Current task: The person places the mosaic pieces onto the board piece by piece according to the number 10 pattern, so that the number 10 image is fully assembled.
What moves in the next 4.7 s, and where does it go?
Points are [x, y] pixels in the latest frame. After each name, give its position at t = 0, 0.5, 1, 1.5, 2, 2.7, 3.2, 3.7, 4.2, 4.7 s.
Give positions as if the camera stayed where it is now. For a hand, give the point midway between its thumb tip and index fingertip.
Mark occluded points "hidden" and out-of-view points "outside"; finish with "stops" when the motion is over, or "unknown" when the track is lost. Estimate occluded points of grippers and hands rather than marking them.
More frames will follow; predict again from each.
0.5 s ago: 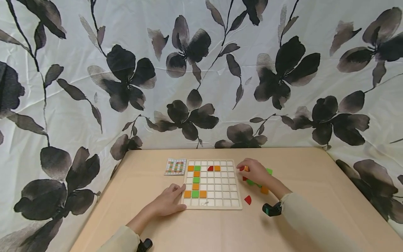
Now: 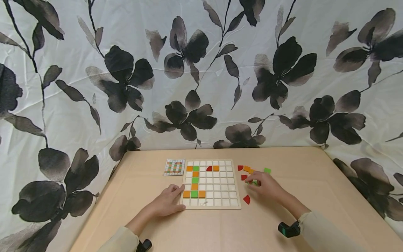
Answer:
red quarter-circle tile: [247, 200] [246, 199] [244, 199] [243, 198] [243, 198] [240, 189] [234, 182] [231, 176] [227, 172] [224, 169]
right hand: [246, 186] [246, 201] [242, 200] [241, 201] [239, 202] [237, 193] [232, 185] [228, 179] [224, 175] [221, 172]

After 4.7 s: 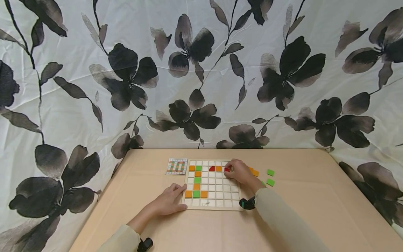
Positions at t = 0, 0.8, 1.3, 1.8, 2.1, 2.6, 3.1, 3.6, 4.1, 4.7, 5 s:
green square tile: [252, 183] [252, 183] [252, 183] [252, 183] [252, 183] [252, 183] [253, 182] [252, 183] [250, 184] [243, 181] [239, 180]
right hand: [224, 173] [223, 169] [224, 171] [228, 172] [234, 173] [245, 177] [250, 184] [251, 184] [250, 185] [245, 183] [239, 181]

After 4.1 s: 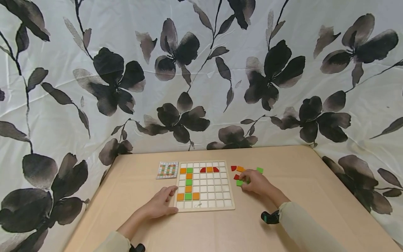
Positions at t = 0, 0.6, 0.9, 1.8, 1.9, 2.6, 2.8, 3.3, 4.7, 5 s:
green square tile: [240, 183] [234, 180] [230, 179] [218, 176] stops
right hand: [241, 184] [235, 182] [230, 181] [218, 177] [217, 177] [218, 175] [221, 176] [233, 178] [247, 186] [245, 186]

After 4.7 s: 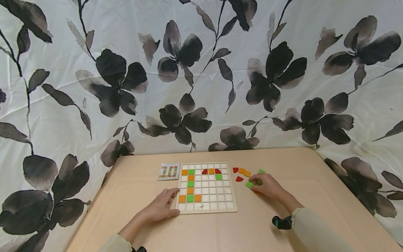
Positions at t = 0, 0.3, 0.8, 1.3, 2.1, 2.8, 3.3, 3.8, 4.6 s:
green square tile: [250, 185] [248, 185] [246, 185] [240, 184] [229, 181] [221, 180] [215, 179] [211, 179] [208, 178]
right hand: [249, 187] [247, 188] [247, 187] [240, 186] [231, 183] [220, 181] [214, 181] [210, 181] [206, 179]

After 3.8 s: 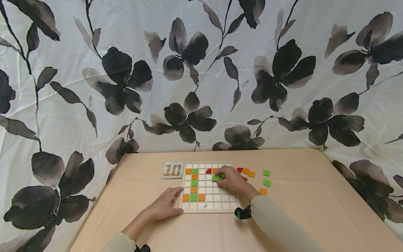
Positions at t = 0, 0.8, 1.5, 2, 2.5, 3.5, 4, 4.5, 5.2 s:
right hand: [214, 180] [210, 178] [209, 177] [209, 178] [210, 177] [233, 175] [245, 175] [251, 174] [251, 175]

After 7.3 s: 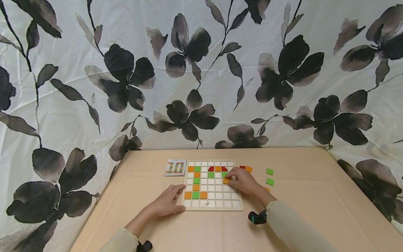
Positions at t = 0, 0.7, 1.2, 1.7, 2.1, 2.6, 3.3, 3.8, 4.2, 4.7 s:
orange square tile: [249, 169] [249, 169] [249, 169] [249, 169] [249, 169] [249, 170] [248, 171] [244, 172] [239, 174] [230, 178]
right hand: [225, 182] [226, 182] [233, 179] [240, 175] [245, 174] [248, 172] [247, 173] [243, 174] [237, 176] [228, 180]

